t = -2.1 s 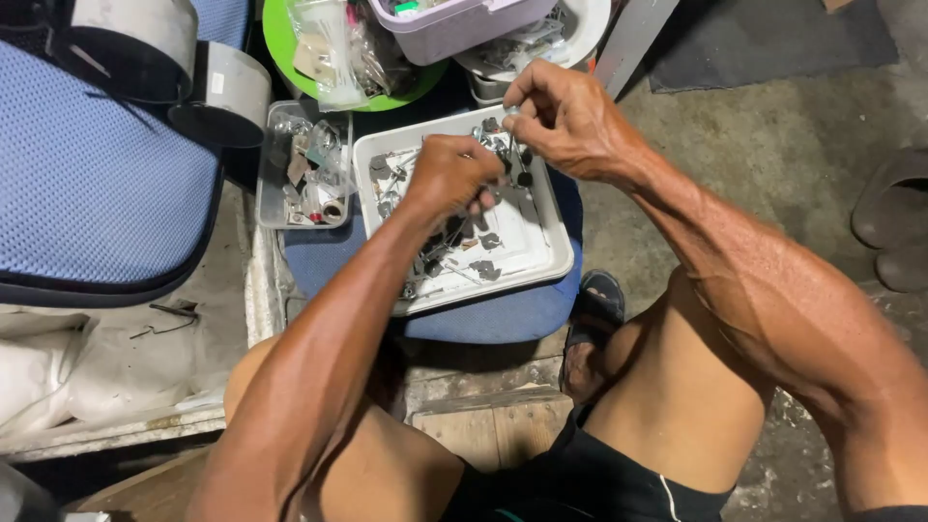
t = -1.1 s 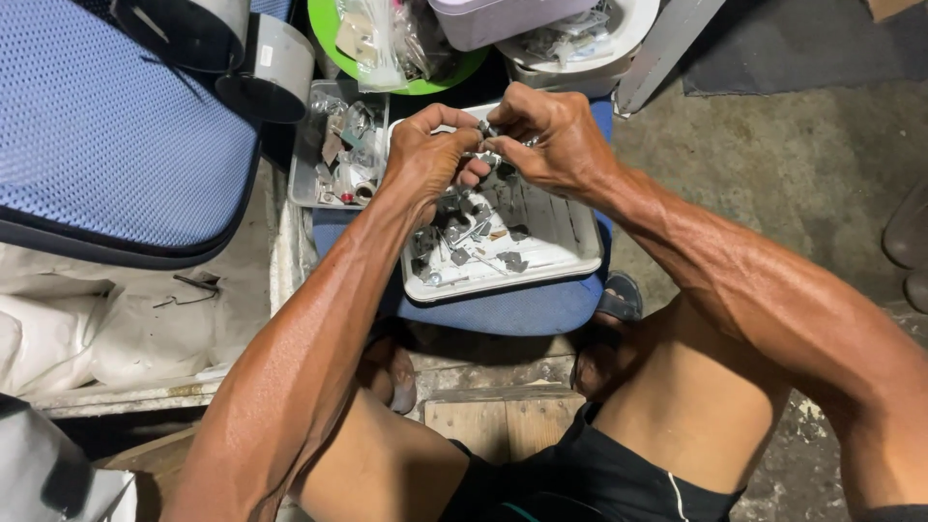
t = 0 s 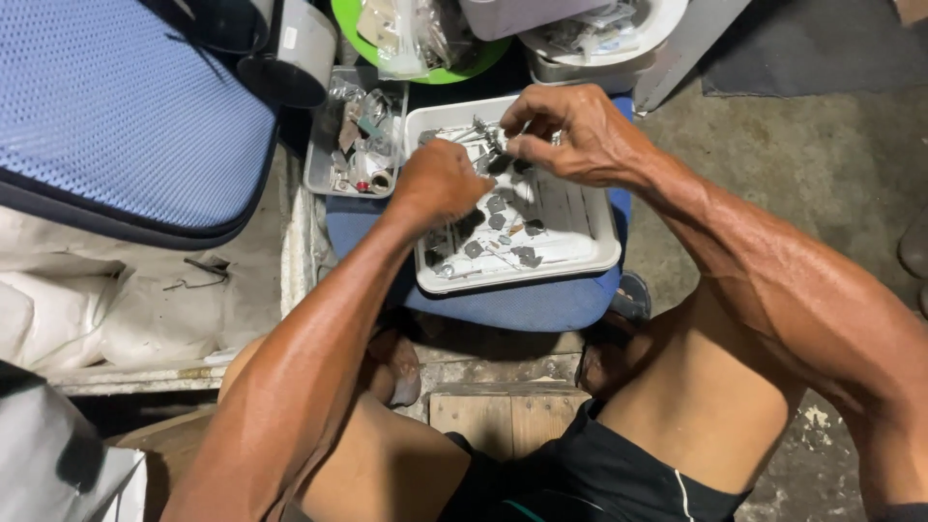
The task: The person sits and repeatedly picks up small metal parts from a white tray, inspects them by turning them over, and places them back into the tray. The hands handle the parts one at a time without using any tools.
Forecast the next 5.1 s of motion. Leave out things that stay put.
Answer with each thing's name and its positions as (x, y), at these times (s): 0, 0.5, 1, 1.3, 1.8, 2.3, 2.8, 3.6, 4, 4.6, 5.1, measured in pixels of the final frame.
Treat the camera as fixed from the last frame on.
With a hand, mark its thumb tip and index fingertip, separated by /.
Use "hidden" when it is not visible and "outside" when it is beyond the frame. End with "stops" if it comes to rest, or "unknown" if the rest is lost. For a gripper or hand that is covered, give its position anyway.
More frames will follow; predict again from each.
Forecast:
metal roofing nail: hidden (539, 75) (541, 84) (558, 90) (552, 122) (513, 134) (502, 142) hidden hidden hidden hidden
metal roofing nail: hidden hidden hidden hidden hidden hidden hidden hidden (537, 123) (504, 122) (480, 121)
small bunch of metal nails: hidden hidden hidden hidden (510, 147) (476, 141) hidden hidden hidden hidden hidden
left hand: (495, 184)/(471, 188) (533, 131)/(541, 137) (555, 140)/(551, 161) (536, 140)/(537, 140) (505, 115)/(506, 116) (489, 120)/(486, 121) (497, 132)/(501, 137) (481, 162)/(480, 154) (505, 141)/(504, 144) (492, 121)/(494, 120) (439, 141)/(444, 145)
right hand: (512, 138)/(509, 133) (561, 83)/(554, 87) (559, 86)/(551, 88) (569, 88)/(565, 92) (559, 119)/(554, 124) (524, 127)/(520, 138) (510, 139)/(517, 145) (528, 191)/(533, 186) (537, 127)/(538, 132) (524, 133)/(500, 96) (488, 113)/(483, 77)

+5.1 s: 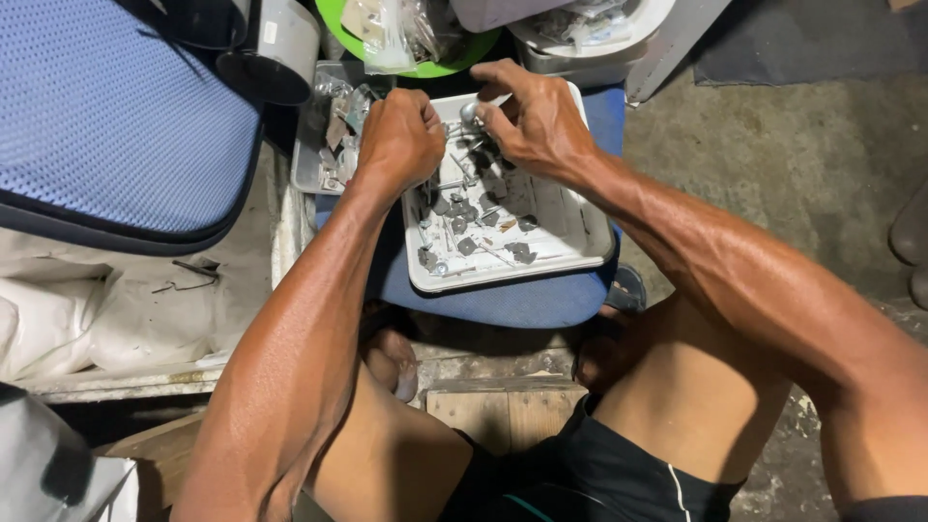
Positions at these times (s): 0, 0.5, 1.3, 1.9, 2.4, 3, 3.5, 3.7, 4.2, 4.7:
metal roofing nail: hidden hidden (493, 158) (495, 142) (491, 153) (485, 138) (481, 125) (475, 136) hidden hidden
left hand: (429, 134)/(435, 138) (440, 204)/(443, 202) (458, 151)/(458, 154) (464, 145)/(456, 139) (461, 156)/(459, 145) (458, 128)/(456, 122) (469, 117)/(473, 111) (468, 136)/(472, 133) (417, 134)/(425, 141) (490, 170)/(498, 187)
right hand: (479, 104)/(473, 67) (480, 172)/(466, 164) (495, 154)/(486, 159) (505, 137)/(495, 142) (494, 151)/(489, 155) (497, 130)/(486, 138) (488, 124)/(479, 105) (486, 132)/(488, 133) (458, 182)/(471, 192) (544, 107)/(535, 116)

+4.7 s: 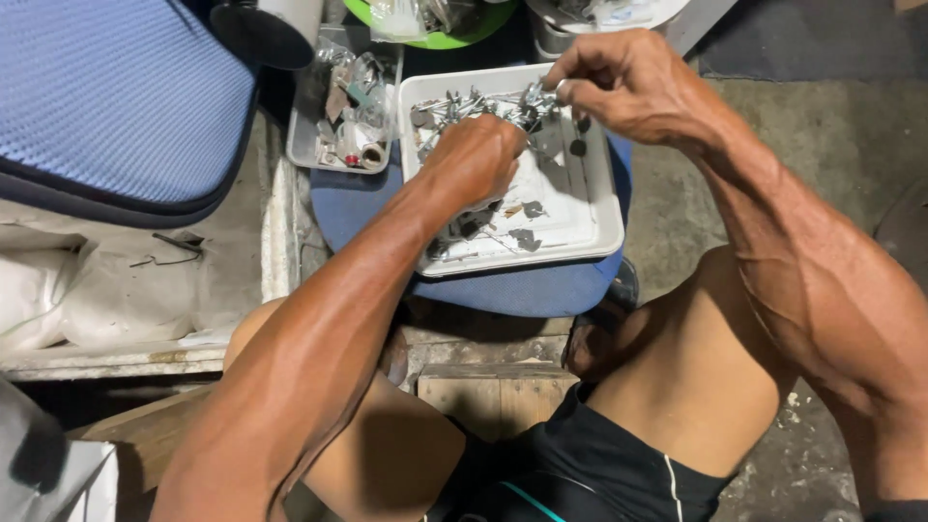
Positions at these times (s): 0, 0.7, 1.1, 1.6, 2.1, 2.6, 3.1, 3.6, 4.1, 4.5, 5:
metal roofing nail: (560, 91) (612, 62) (580, 105) (555, 97) (545, 89) (511, 98) hidden hidden hidden hidden hidden
metal roofing nail: hidden hidden hidden hidden hidden hidden hidden (519, 125) (552, 96) (555, 105) (559, 106)
small bunch of metal nails: hidden hidden (523, 127) (510, 115) (505, 112) hidden hidden hidden hidden hidden hidden
left hand: (497, 152)/(504, 170) (573, 137)/(572, 141) (533, 95)/(529, 93) (517, 111)/(517, 110) (510, 92)/(510, 90) (493, 103)/(490, 99) (425, 150)/(443, 157) (517, 112)/(517, 144) (479, 175)/(492, 191) (472, 209)/(477, 193) (485, 190)/(488, 201)
right hand: (563, 87)/(553, 96) (617, 59)/(603, 62) (584, 103)/(575, 107) (565, 91)/(550, 99) (554, 86)/(548, 93) (525, 98)/(522, 97) (506, 121)/(506, 115) (518, 126)/(521, 131) (560, 94)/(555, 98) (561, 103)/(558, 106) (562, 104)/(560, 107)

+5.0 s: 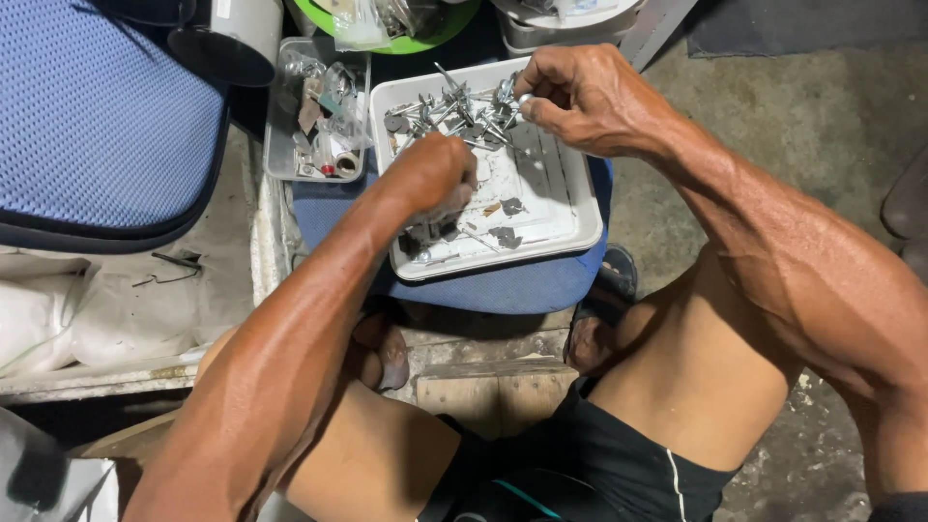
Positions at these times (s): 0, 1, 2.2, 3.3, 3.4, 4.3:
metal roofing nail: (523, 101) (496, 125) hidden hidden hidden hidden
left hand: (463, 190)/(467, 201) (463, 125)/(461, 123) (476, 153)/(453, 151) (457, 207)/(439, 200) (458, 207)/(439, 201) (446, 150)/(450, 149)
right hand: (527, 100)/(525, 103) (499, 125)/(493, 126) (501, 118)/(497, 115) (491, 125)/(496, 129) (487, 128)/(487, 128) (489, 144)/(481, 139)

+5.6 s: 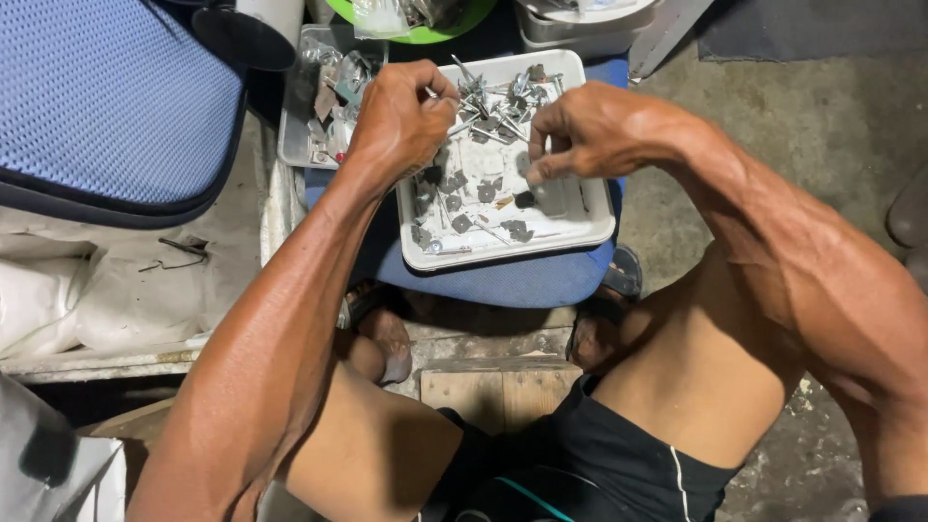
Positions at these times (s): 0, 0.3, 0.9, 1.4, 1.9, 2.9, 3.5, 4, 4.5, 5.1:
metal roofing nail: (535, 180) (527, 223) stops
metal roofing nail: hidden hidden hidden hidden hidden hidden hidden hidden (544, 96) (506, 106)
left hand: (436, 113)/(453, 110) (415, 137)/(439, 145) (468, 137)/(482, 139) (475, 125)/(492, 133) (492, 144)/(490, 142) (470, 128)/(468, 125) (439, 143)/(461, 146) (467, 152)/(474, 155) (495, 156)/(492, 153) (473, 122)/(476, 110)
right hand: (528, 180)/(541, 175) (513, 129)/(508, 136) (539, 110)/(543, 118) (554, 121)/(546, 89) (509, 115)/(504, 103) (476, 117)/(464, 113) (546, 93)/(531, 92) (518, 106)/(522, 105) (553, 92)/(534, 79) (509, 120)/(502, 93)

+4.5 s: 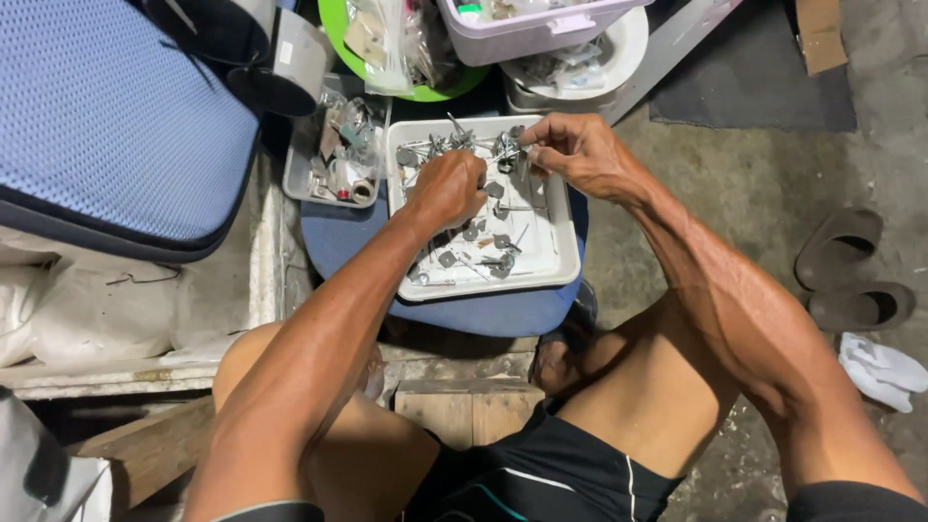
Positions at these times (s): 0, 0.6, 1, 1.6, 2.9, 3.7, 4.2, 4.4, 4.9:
metal roofing nail: (528, 158) (498, 167) (494, 162) (491, 176) hidden hidden hidden hidden hidden
left hand: (478, 198)/(475, 195) (466, 174)/(468, 163) (458, 174)/(462, 163) (473, 181)/(478, 169) (435, 175)/(436, 180) (463, 229)/(464, 220) (462, 181)/(471, 175) (462, 174)/(471, 166) (463, 172)/(470, 165)
right hand: (535, 156)/(520, 143) (499, 179)/(495, 156) (497, 176)/(491, 152) (496, 188)/(489, 169) (515, 163)/(506, 153) (506, 172)/(501, 165) (505, 176)/(495, 167) (503, 184)/(491, 173) (501, 184)/(491, 176)

